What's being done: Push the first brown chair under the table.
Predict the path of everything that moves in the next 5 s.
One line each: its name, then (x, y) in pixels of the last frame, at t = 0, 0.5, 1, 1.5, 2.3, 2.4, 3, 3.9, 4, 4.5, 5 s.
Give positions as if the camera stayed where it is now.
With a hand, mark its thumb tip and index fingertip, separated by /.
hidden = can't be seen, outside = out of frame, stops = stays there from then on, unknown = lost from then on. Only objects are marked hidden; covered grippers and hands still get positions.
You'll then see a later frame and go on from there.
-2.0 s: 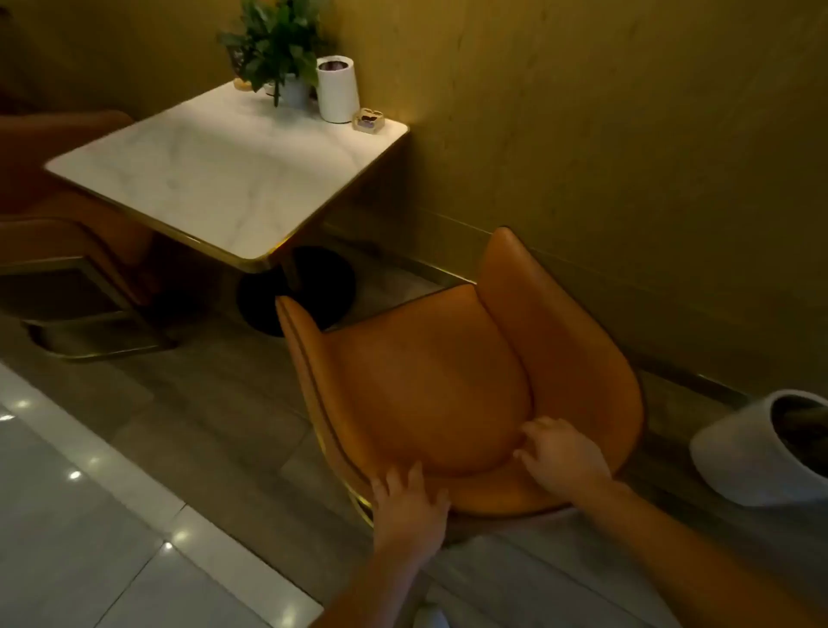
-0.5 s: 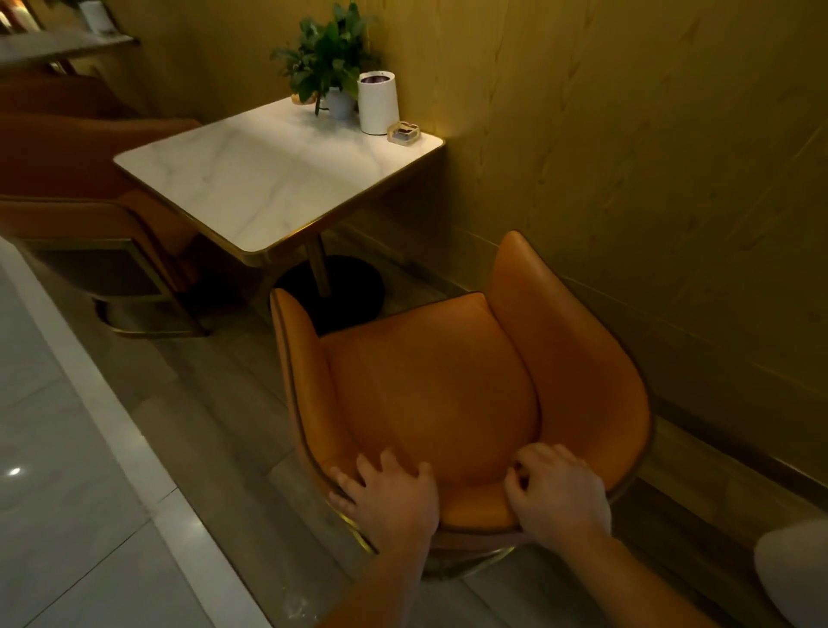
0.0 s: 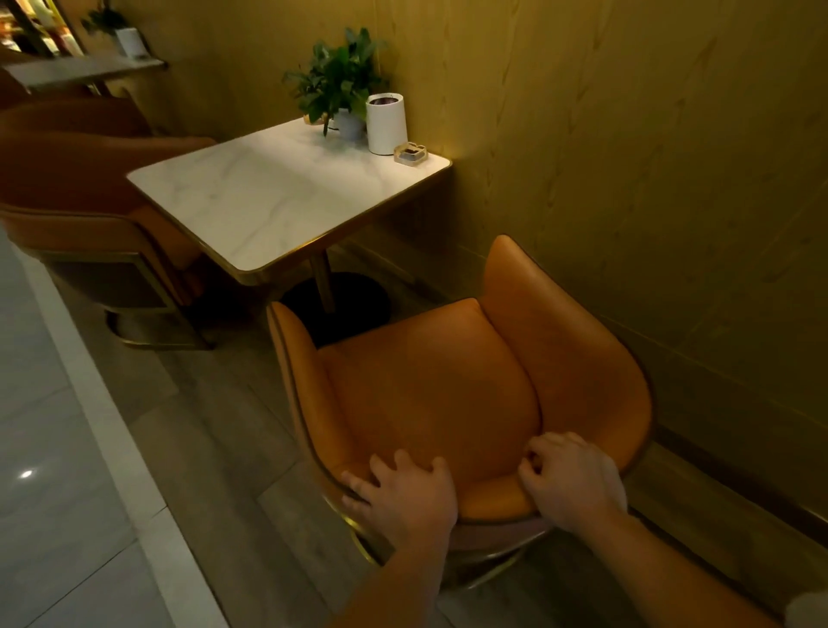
brown leather armchair: (453, 401) (459, 368) (463, 349) (459, 327) (452, 319) stops
left hand: (435, 454)/(404, 454) (473, 399)/(447, 406) (475, 368)/(446, 376) (483, 335)/(458, 346) (481, 325)/(459, 338) (481, 327)/(460, 340) (480, 329)/(451, 338) (495, 310)/(445, 293) (494, 309)/(442, 295) (375, 336)/(316, 314) (180, 337)/(120, 307)
right hand: (519, 450)/(522, 454) (542, 381)/(545, 387) (545, 344)/(547, 352) (545, 308)/(543, 308) (538, 295)/(536, 298) (537, 297)/(536, 301) (539, 298)/(533, 299) (537, 265)/(526, 257) (531, 264)/(519, 256) (430, 278)/(425, 265) (264, 274)/(272, 265)

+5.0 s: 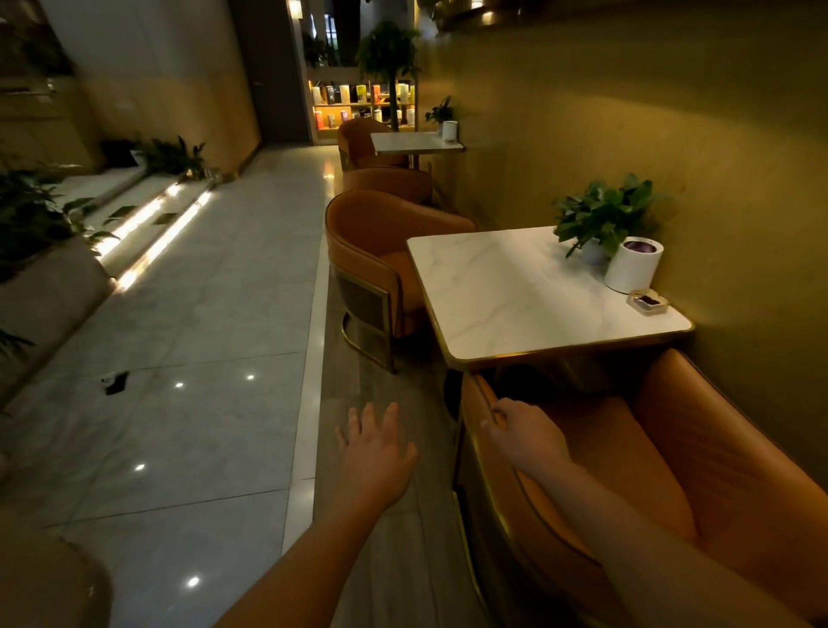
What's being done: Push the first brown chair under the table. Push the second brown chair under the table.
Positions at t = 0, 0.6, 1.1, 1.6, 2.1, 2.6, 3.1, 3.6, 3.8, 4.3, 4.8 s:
brown leather armchair: (386, 259) (386, 259) (386, 259) (386, 259) (386, 259) (386, 259) (388, 254) (391, 256) (394, 255) (406, 251) (420, 254)
left hand: (413, 437)/(391, 396) (340, 317)/(321, 298) (300, 258)/(291, 243) (299, 216)/(296, 207) (317, 194)/(317, 188) (330, 188)/(337, 185) (347, 190)/(357, 197) (349, 195)/(355, 203) (350, 195)/(356, 203) (365, 194)/(373, 202) (384, 196)/(389, 202)
right hand: (482, 417)/(489, 406) (379, 306)/(387, 301) (335, 255)/(342, 255) (324, 219)/(329, 221) (329, 202)/(335, 205) (335, 194)/(340, 201) (345, 204)/(343, 213) (344, 204)/(336, 211) (346, 204)/(339, 213) (360, 199)/(351, 207) (377, 199)/(372, 207)

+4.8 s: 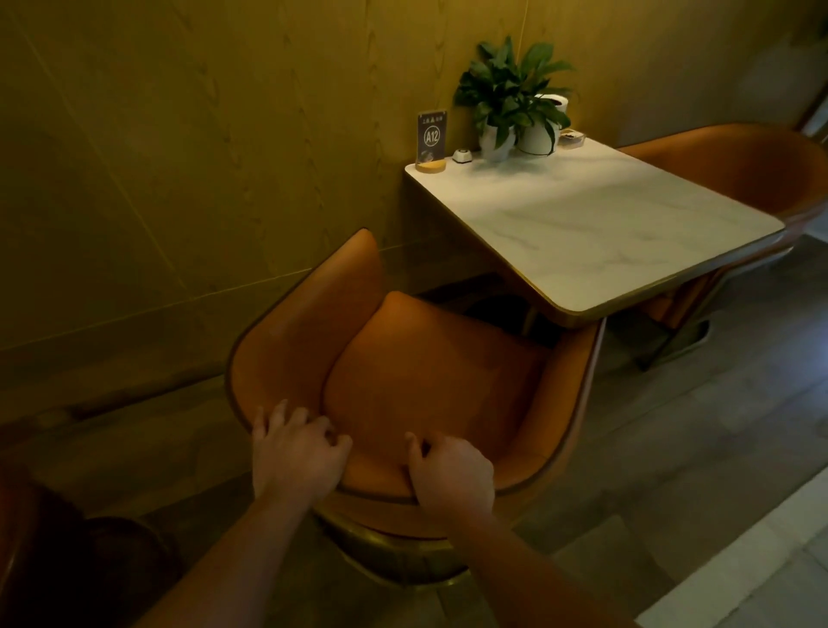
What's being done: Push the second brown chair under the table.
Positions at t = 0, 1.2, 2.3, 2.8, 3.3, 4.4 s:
brown leather armchair: (414, 388) (380, 320) (375, 310) (371, 292) (359, 277) (327, 248)
left hand: (345, 430)/(333, 430) (308, 313)/(304, 317) (303, 313)/(299, 309) (297, 295)/(296, 292) (288, 284)/(289, 283) (216, 266)/(201, 239)
right hand: (408, 431)/(424, 464) (351, 323)/(358, 347) (331, 330)/(343, 353) (325, 307)/(330, 329) (295, 301)/(317, 313) (281, 273)/(300, 274)

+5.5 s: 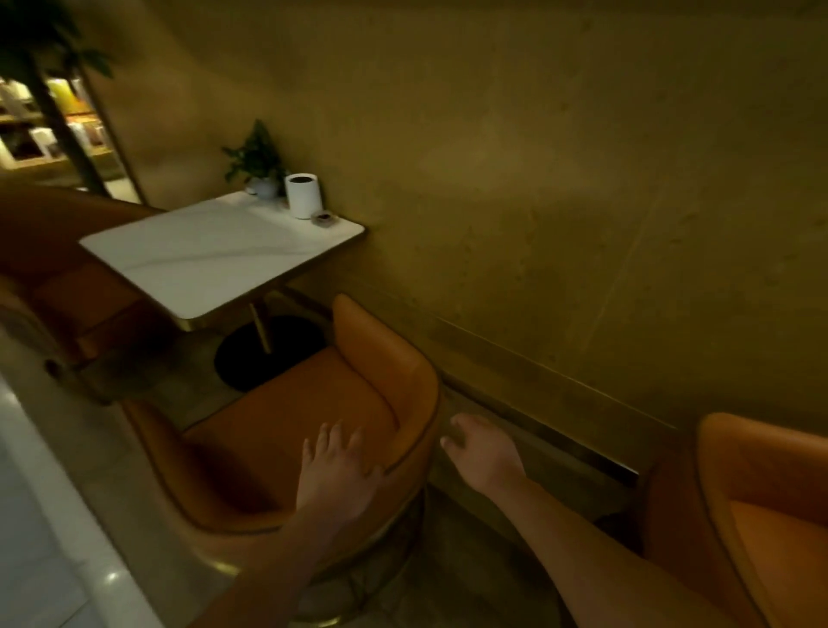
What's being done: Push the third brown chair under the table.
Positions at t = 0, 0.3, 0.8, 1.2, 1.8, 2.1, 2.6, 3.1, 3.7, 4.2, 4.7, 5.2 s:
brown leather armchair: (291, 440) (291, 440) (317, 420) (316, 416) (318, 389) (330, 365) (344, 341) (353, 332) (356, 325) (358, 330) (359, 324) (366, 366)
left hand: (379, 455)/(359, 418) (324, 458)/(308, 450) (326, 474)/(316, 475) (325, 464)/(315, 459) (344, 430)/(338, 438) (350, 392)/(345, 406) (372, 366)/(366, 383) (382, 354)/(374, 374) (386, 344)/(377, 360) (383, 348)/(376, 365) (373, 349)/(364, 350) (266, 389)/(249, 369)
right hand: (444, 432)/(451, 414) (388, 417)/(395, 405) (392, 422)/(404, 440) (394, 419)/(399, 435) (404, 392)/(402, 395) (411, 368)/(408, 372) (426, 345)/(426, 349) (427, 332)/(424, 337) (426, 324)/(424, 328) (423, 323)/(421, 328) (398, 320)/(398, 320) (304, 345)/(294, 338)

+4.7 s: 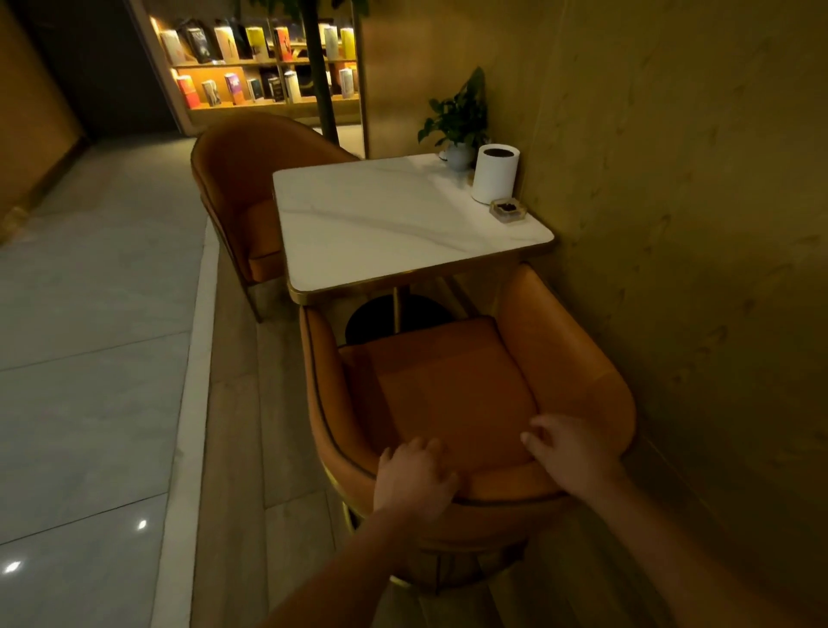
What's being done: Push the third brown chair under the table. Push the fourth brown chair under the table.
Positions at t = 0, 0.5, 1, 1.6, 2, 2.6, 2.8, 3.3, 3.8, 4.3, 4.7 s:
brown leather armchair: (455, 408) (448, 384) stops
brown leather armchair: (252, 201) (252, 201) (252, 201) (252, 201) (252, 201) (252, 201) (252, 201) (252, 201) (277, 199) (284, 207) (289, 206)
left hand: (455, 467)/(446, 453) (204, 518)/(214, 455) outside (39, 213)/(47, 200) (68, 171)/(77, 164) (113, 125)/(124, 121) (141, 115)/(151, 112) (206, 108)/(210, 115) (228, 117)/(236, 125) (233, 122)/(242, 129) (233, 124)/(241, 130)
right hand: (522, 434)/(525, 426) (286, 476)/(292, 441) (62, 336)/(92, 324) (84, 200)/(98, 198) (100, 160)/(114, 161) (139, 124)/(150, 129) (161, 113)/(172, 122) (213, 109)/(222, 116) (228, 119)/(231, 128) (232, 134)/(230, 140) (225, 134)/(219, 145)

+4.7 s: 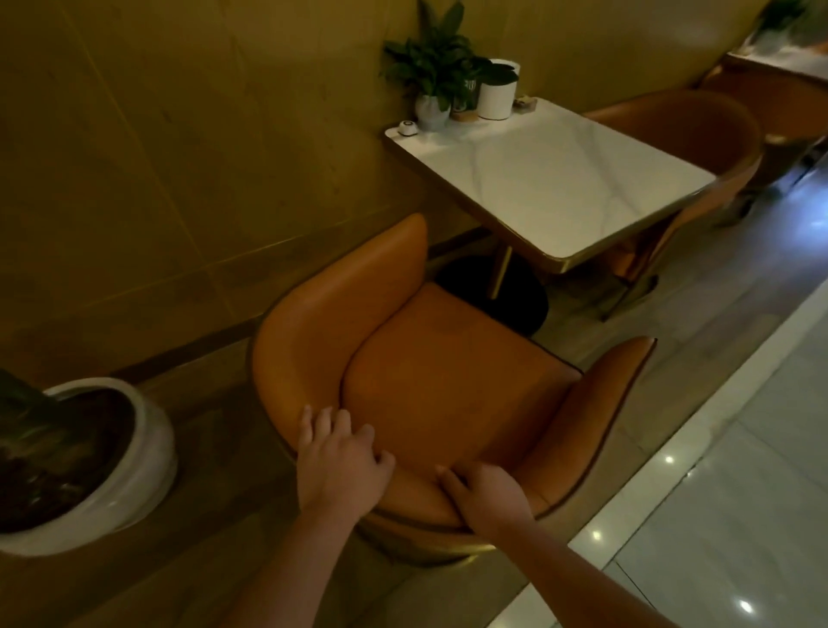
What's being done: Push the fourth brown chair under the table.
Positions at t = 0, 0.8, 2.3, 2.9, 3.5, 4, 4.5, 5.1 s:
brown leather armchair: (440, 382) (434, 381) (388, 311) (387, 289) (384, 284) (380, 290) (374, 295) (387, 304)
left hand: (389, 445)/(369, 447) (383, 421)/(361, 429) (316, 294)/(304, 303) (309, 255)/(299, 266) (308, 246)/(298, 254) (296, 228)/(293, 233) (287, 213)/(290, 208) (300, 204)/(300, 190)
right hand: (436, 464)/(454, 497) (448, 455)/(472, 485) (365, 316)/(378, 337) (351, 279)/(364, 300) (349, 270)/(354, 286) (356, 259)/(357, 269) (383, 269)/(399, 264) (418, 285)/(428, 273)

